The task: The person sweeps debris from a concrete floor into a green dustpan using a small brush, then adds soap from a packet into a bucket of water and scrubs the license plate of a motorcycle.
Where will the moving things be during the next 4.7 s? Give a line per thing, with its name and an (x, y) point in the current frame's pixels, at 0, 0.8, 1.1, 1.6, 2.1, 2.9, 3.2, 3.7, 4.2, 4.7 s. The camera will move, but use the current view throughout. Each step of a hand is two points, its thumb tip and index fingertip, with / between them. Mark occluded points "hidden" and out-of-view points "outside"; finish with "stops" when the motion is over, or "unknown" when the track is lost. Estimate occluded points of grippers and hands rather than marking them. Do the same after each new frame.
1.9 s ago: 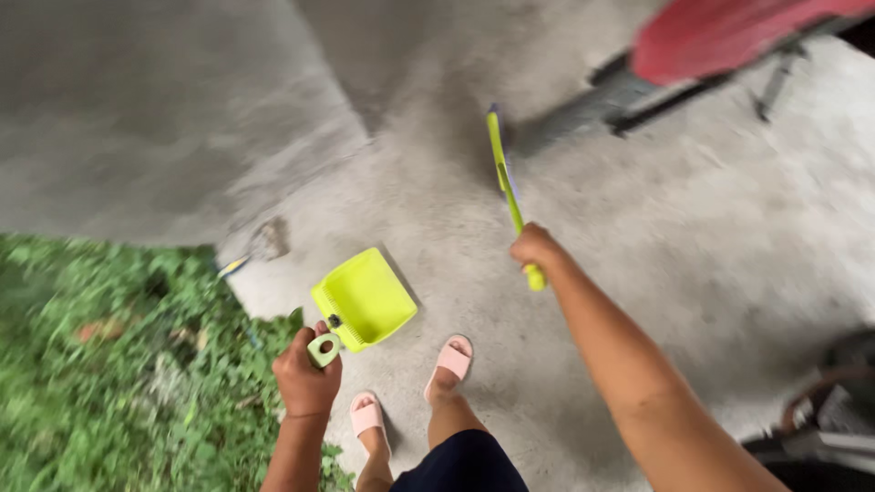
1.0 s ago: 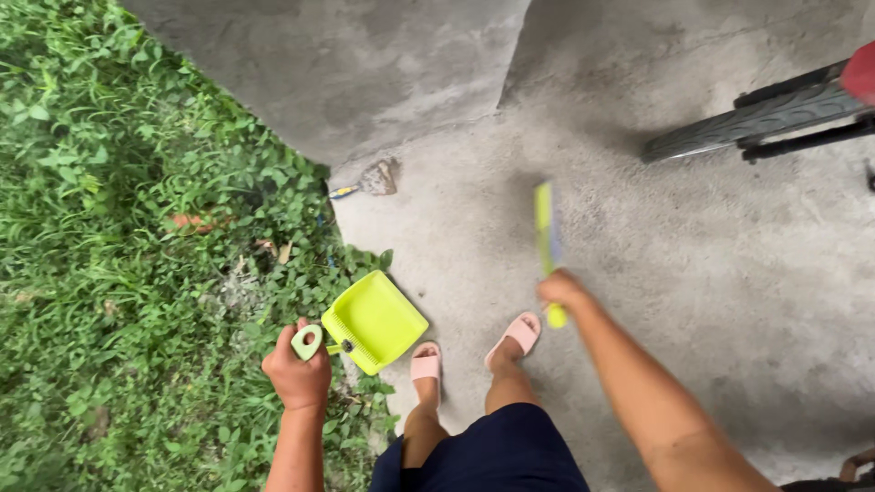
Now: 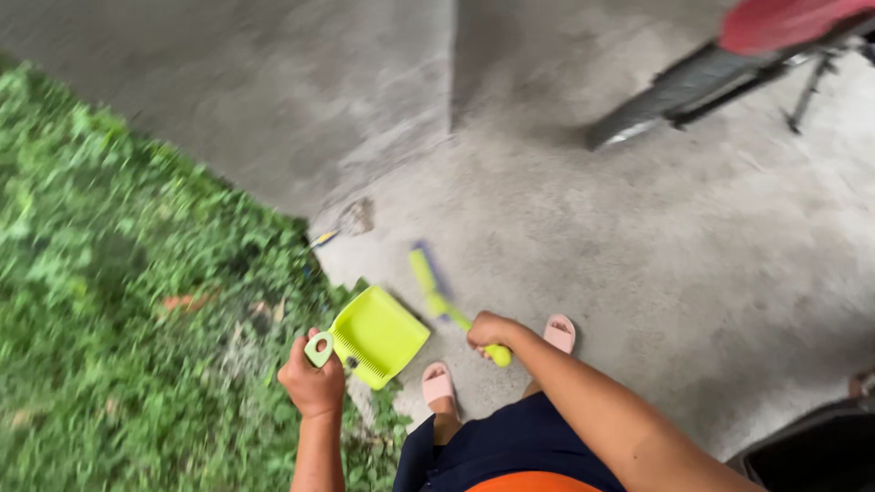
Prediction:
lime green broom with purple bristles: (450, 312) (568, 169) (568, 128) (501, 29) (519, 107) (559, 65) (565, 77) (528, 167) (470, 227) (504, 194)
lime green long-handled dustpan: (377, 336) (517, 183) (501, 164) (504, 99) (519, 71) (528, 97) (509, 118) (443, 235) (425, 298) (425, 318)
left hand: (316, 329)/(318, 347) (456, 205)/(453, 196) (466, 165)/(461, 167) (484, 120)/(482, 125) (510, 92)/(509, 98) (514, 110)/(513, 118) (493, 136)/(496, 150) (427, 237)/(432, 253) (403, 314)/(409, 326) (402, 327)/(411, 339)
right hand: (475, 342)/(476, 343) (599, 215)/(598, 209) (590, 169)/(593, 170) (522, 66)/(525, 73) (569, 123)/(564, 127) (605, 90)/(597, 91) (584, 122)/(579, 120) (583, 183)/(573, 182) (519, 235)/(513, 231) (545, 215)/(546, 218)

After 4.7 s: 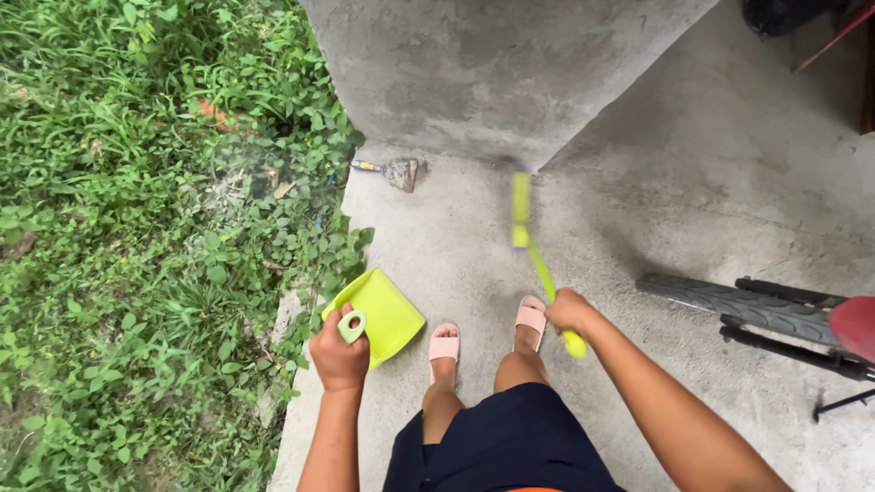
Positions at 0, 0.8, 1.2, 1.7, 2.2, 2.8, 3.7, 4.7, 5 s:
lime green broom with purple bristles: (537, 264) (480, 298) (689, 425) (712, 461) outside (832, 470) outside outside outside
lime green long-handled dustpan: (376, 316) (450, 316) (588, 339) (762, 426) (832, 472) outside outside outside outside
left hand: (351, 307)/(350, 323) (424, 310)/(415, 323) (577, 346)/(573, 338) (759, 409)/(744, 406) (838, 446)/(830, 435) outside outside outside outside
right hand: (554, 312)/(552, 313) (493, 348)/(489, 336) (680, 455)/(678, 458) outside outside (808, 485)/(799, 479) outside outside outside

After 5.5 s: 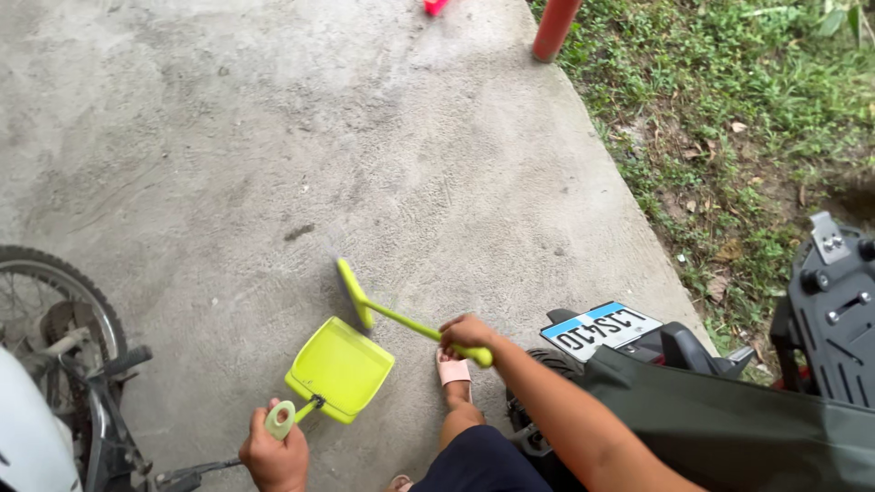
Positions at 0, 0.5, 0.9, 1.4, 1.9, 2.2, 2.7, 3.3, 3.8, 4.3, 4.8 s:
lime green broom with purple bristles: (401, 318) (545, 224) (391, 254) (519, 170) (450, 167) (558, 112) (511, 115) (594, 91) (515, 209) (566, 108) (623, 221)
lime green long-handled dustpan: (339, 369) (390, 291) (335, 265) (341, 224) (404, 156) (429, 119) (460, 67) outside outside outside outside
left hand: (281, 400)/(279, 416) (308, 311)/(306, 327) (264, 264)/(261, 284) (287, 208)/(281, 222) (360, 141)/(355, 149) (388, 110)/(381, 121) (428, 59)/(420, 67) outside outside outside outside
right hand: (447, 342)/(441, 332) (534, 262)/(535, 266) (427, 292)/(421, 278) (515, 202)/(514, 208) (477, 194)/(471, 196) (572, 140)/(568, 144) (538, 141)/(532, 140) (563, 141)/(561, 147) (470, 212)/(458, 210) (531, 132)/(528, 134) (590, 221)/(587, 227)

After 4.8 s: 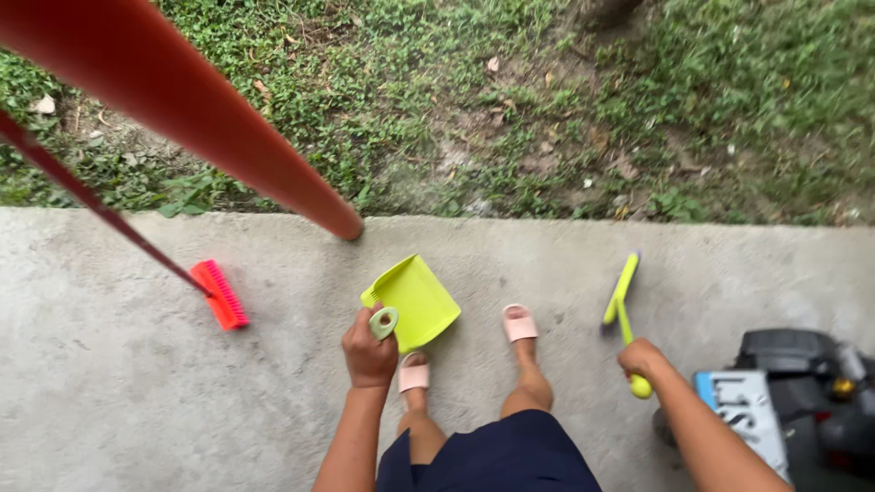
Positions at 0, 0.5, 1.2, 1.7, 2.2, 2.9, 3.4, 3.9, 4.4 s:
lime green broom with purple bristles: (625, 325) (499, 259) (473, 282) (433, 422) (355, 325) (326, 381) outside outside outside
lime green long-handled dustpan: (412, 302) (445, 292) (447, 399) outside outside outside outside outside outside
left hand: (384, 311)/(379, 313) (434, 309)/(430, 314) (433, 440)/(433, 446) outside outside outside outside outside outside
right hand: (612, 356)/(616, 363) (549, 294)/(549, 296) (501, 299)/(510, 302) (486, 401)/(485, 400) (382, 300)/(388, 301) (357, 345)/(354, 347) outside (269, 476)/(271, 471) outside

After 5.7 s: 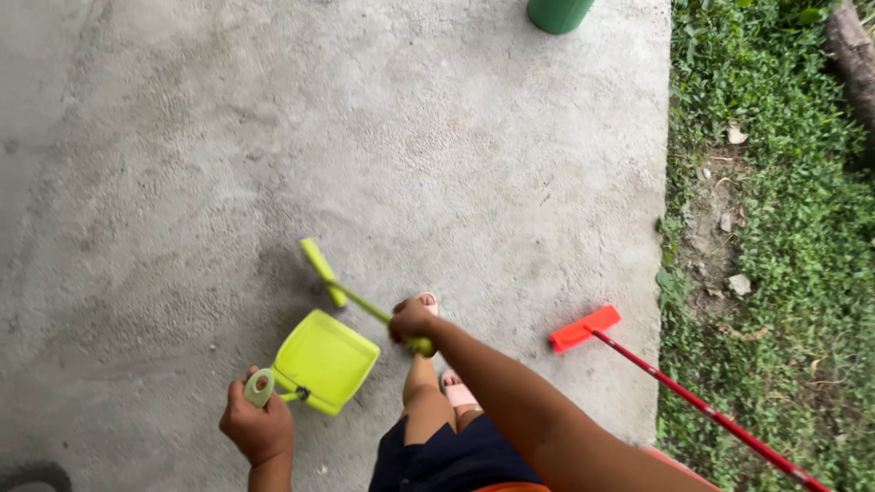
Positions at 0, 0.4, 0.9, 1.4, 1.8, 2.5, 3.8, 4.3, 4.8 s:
lime green broom with purple bristles: (362, 303) (530, 216) (455, 194) (558, 154) (653, 147) (705, 177) (637, 132) (649, 62) (695, 42)
lime green long-handled dustpan: (325, 361) (342, 291) (366, 227) (422, 182) (526, 120) (588, 93) (626, 44) (584, 2) (580, 8)
left hand: (260, 369)/(258, 383) (267, 278)/(267, 292) (312, 189)/(307, 204) (404, 123)/(397, 134) (518, 55)/(509, 64) (610, 7)/(599, 9) outside outside outside
right hand: (394, 336)/(398, 329) (531, 241)/(535, 246) (499, 237)/(491, 237) (581, 183)/(578, 186) (640, 176)/(639, 175) (673, 205)/(670, 208) (613, 148)/(610, 158) (643, 98)/(638, 103) (703, 67)/(701, 72)

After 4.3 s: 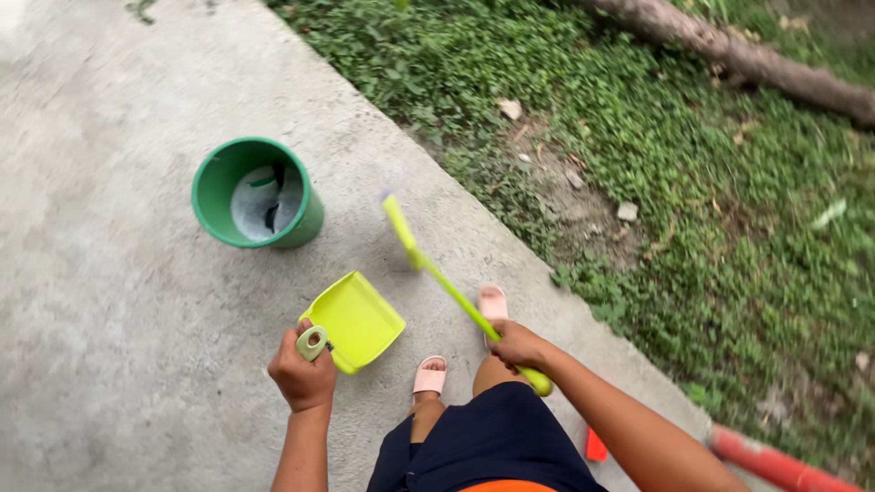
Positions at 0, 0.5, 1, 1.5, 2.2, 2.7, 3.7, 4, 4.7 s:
lime green broom with purple bristles: (455, 294) (454, 199) (432, 235) (418, 134) (438, 94) (346, 93) (257, 90) (276, 105) (321, 144)
lime green long-handled dustpan: (353, 321) (358, 332) (389, 318) (382, 285) (383, 241) (376, 194) (368, 186) stops
left hand: (309, 321)/(308, 342) (323, 346)/(317, 350) (346, 327)/(350, 339) (356, 301)/(358, 313) (356, 218)/(351, 222) (351, 142)/(337, 136) (287, 177)/(281, 165) (267, 191)/(262, 185) (282, 229)/(286, 228)
right hand: (494, 349)/(490, 343) (484, 217)/(486, 220) (489, 223)/(475, 222) (458, 166)/(455, 166) (441, 143)/(443, 144) (381, 120)/(395, 133) (266, 153)/(268, 153) (269, 173)/(286, 166) (283, 210)/(308, 203)

